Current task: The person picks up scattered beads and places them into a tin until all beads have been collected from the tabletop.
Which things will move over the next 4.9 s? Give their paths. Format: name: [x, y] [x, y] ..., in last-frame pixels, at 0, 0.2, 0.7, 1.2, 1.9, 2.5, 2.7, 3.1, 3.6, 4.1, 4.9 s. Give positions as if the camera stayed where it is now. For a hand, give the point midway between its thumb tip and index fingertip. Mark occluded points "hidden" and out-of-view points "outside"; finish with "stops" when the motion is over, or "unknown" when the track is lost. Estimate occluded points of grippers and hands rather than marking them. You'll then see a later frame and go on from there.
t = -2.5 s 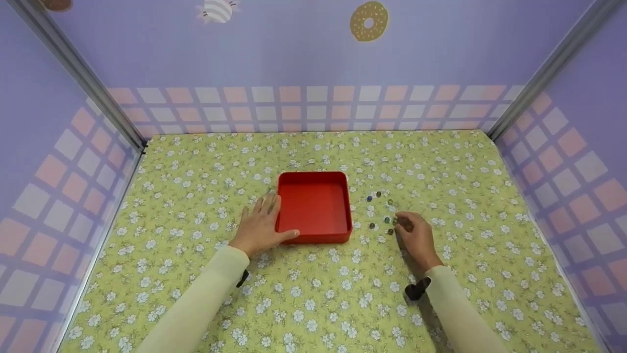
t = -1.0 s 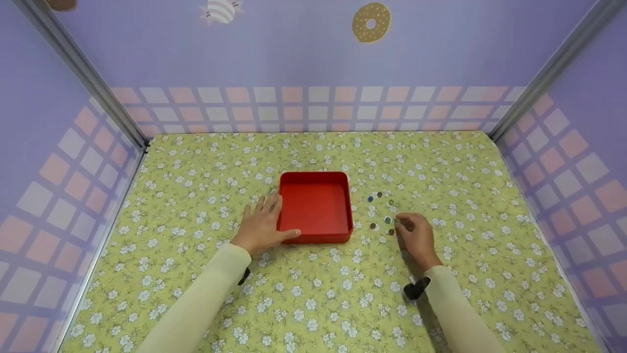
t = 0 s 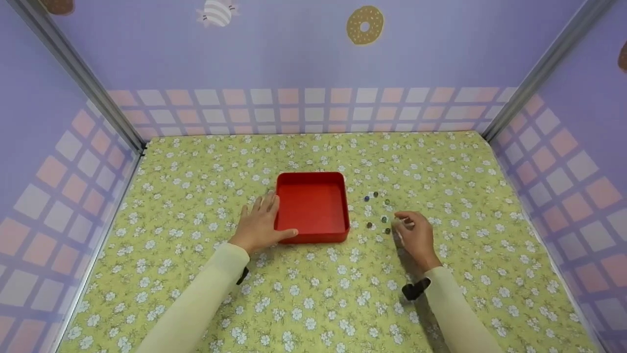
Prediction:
olive-green glass bead: [395, 218] [394, 216] [391, 213] [387, 211] [378, 209] [364, 205] [359, 204] [350, 204] [344, 202] [336, 202] [329, 199]
right hand: [391, 215] [390, 213] [387, 209] [382, 207] [372, 204] [360, 202] [356, 201] [349, 199] [341, 198] [335, 199] [328, 198]

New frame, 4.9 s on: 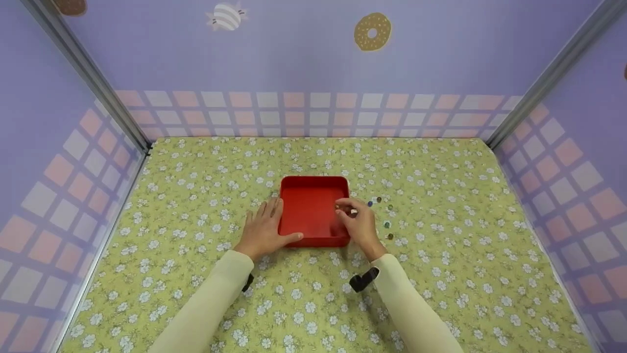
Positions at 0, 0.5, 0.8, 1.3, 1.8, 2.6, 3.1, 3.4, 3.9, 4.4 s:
olive-green glass bead: [337, 207] [333, 206] [337, 191] stops
right hand: [332, 202] [327, 202] [326, 201] [329, 199] [336, 200] [361, 203] [373, 204] [378, 205] [383, 209] [387, 214]

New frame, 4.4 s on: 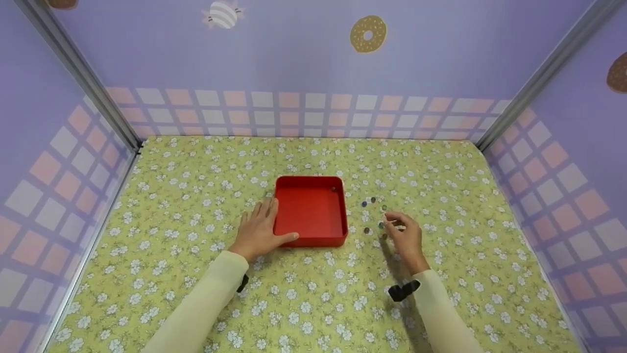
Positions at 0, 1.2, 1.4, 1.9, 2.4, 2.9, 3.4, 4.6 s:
dark brown glass bead: [384, 236] [384, 236] [384, 236] [384, 235] [384, 234] [382, 230] [370, 223] [346, 207]
right hand: [381, 214] [381, 227] [380, 229] [379, 231] [378, 230] [377, 227] [368, 218] [344, 206]

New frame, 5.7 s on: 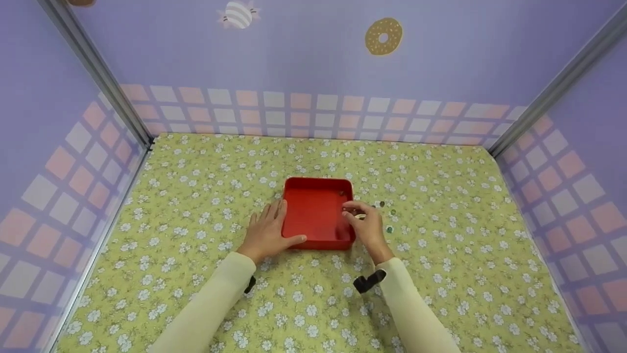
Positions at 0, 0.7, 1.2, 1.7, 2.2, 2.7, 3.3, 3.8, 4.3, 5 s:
dark brown glass bead: [344, 209] [338, 208] [345, 196] stops
right hand: [339, 205] [333, 204] [334, 203] [339, 203] [345, 203] [351, 202] [356, 203] [358, 204] [361, 205] [367, 206]

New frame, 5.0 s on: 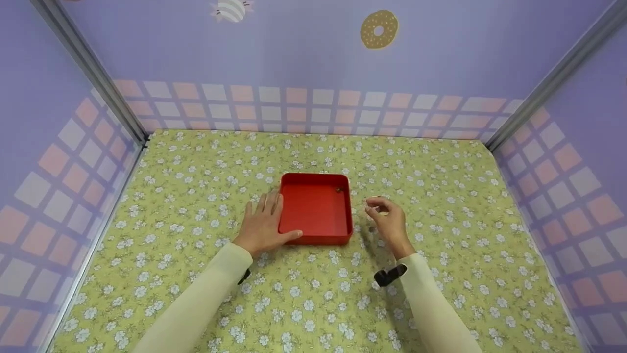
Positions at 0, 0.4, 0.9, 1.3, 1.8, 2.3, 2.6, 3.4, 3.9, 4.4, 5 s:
right hand: [363, 200] [368, 203] [374, 206] [374, 211] [372, 217] [369, 221] [367, 222] [364, 225] [366, 223] [371, 219] [371, 215]

